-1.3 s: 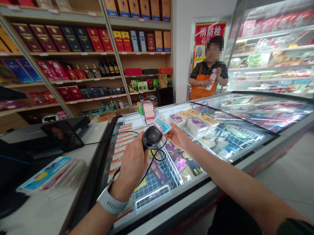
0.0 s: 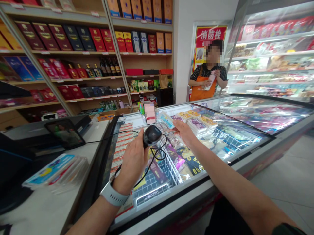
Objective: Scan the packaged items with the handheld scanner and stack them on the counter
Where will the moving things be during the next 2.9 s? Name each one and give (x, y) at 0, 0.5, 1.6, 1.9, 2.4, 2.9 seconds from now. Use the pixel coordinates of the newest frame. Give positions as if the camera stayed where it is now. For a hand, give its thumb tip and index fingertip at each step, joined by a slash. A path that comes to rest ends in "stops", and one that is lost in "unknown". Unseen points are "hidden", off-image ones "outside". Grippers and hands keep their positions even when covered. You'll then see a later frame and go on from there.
blue-labeled clear pack: (167, 121) (184, 134) (177, 136) (181, 136) (186, 136) (186, 136)
blue-labeled clear pack: (50, 170) (50, 170) (50, 170) (50, 170) (50, 170) (72, 153)
left hand: (147, 146)/(143, 130) (147, 148)/(146, 140) (145, 144)/(141, 132) (144, 144)/(142, 132) (143, 150)/(139, 131) (145, 158)/(141, 135)
right hand: (173, 121)/(170, 123) (188, 140)/(189, 133) (179, 144)/(177, 138) (168, 144)/(163, 137) (80, 179)/(57, 169) (57, 188)/(60, 186)

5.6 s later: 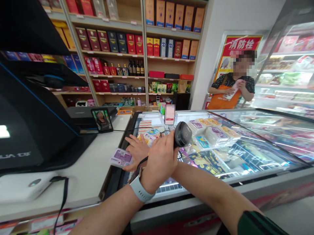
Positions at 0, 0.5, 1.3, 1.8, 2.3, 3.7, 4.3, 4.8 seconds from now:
black handheld barcode scanner: (182, 134) (192, 138) (174, 133) (176, 134) (178, 136) stops
purple-labeled clear pack: (122, 158) (149, 145) (182, 129) (183, 127) (182, 128) (184, 127) (204, 139) (203, 141)
left hand: (176, 146)/(175, 132) (179, 148)/(179, 134) (167, 143)/(168, 132) (170, 143)/(170, 133) (171, 145)/(173, 132) stops

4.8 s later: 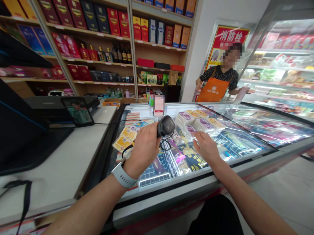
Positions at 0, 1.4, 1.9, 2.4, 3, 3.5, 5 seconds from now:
black handheld barcode scanner: (166, 127) (168, 128) (169, 130) (162, 124) (158, 123) stops
blue-labeled clear pack: (139, 125) hidden hidden (171, 126) (170, 123) hidden (172, 119)
left hand: (158, 137)/(160, 124) (161, 138)/(162, 126) (160, 140)/(163, 126) (155, 134)/(156, 122) (152, 132)/(152, 120) (151, 132)/(151, 120) (154, 133)/(153, 120)

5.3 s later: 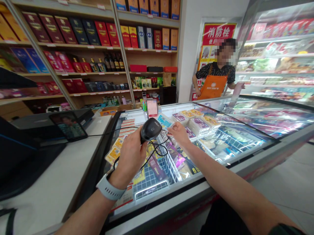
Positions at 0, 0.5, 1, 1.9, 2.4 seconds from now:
blue-labeled clear pack: (165, 122) (164, 122) (165, 122) (167, 121) (188, 131)
right hand: (167, 128)/(172, 127) (166, 128)/(172, 127) (166, 129)/(171, 127) (170, 125)/(174, 124) (194, 133)/(191, 130)

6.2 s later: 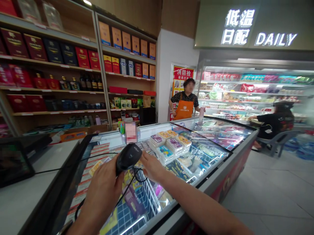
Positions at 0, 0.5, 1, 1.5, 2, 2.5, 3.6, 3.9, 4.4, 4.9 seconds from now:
yellow-labeled clear pack: (141, 159) (141, 159) (140, 158) (142, 152) (143, 150) (143, 149) (143, 149) (143, 149) (155, 143) (166, 150)
left hand: (122, 169)/(123, 156) (121, 168)/(121, 156) (121, 167)/(120, 158) (120, 168)/(119, 154) (121, 170)/(121, 154) (123, 171)/(124, 155) (124, 170)/(123, 155) (123, 170)/(122, 155) (120, 168)/(119, 153) (118, 167)/(117, 154)
right hand: (146, 169)/(135, 154) (140, 167)/(134, 156) (143, 163)/(141, 153) (147, 157)/(146, 152) (149, 154)/(147, 151) (148, 153)/(147, 151) (148, 154)/(147, 151) (147, 154)/(147, 151) (160, 146)/(160, 142) (171, 157)/(166, 153)

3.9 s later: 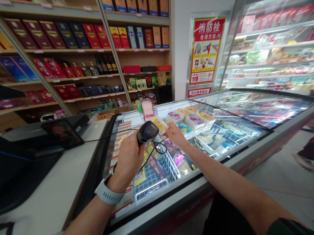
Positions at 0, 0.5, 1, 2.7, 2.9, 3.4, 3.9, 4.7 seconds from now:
black handheld barcode scanner: (148, 133) (144, 131) (142, 130) (143, 130) (141, 129) stops
yellow-labeled clear pack: (160, 125) (172, 119) (185, 126) stops
yellow-labeled clear pack: (123, 139) hidden hidden hidden hidden (154, 133) (153, 135) (152, 136)
left hand: (143, 143)/(141, 130) (140, 141)/(137, 128) (139, 140)/(136, 129) (138, 141)/(136, 129) (137, 141)/(135, 128) stops
right hand: (165, 130)/(164, 127) (178, 122)/(177, 118) (190, 134)/(185, 129) unknown

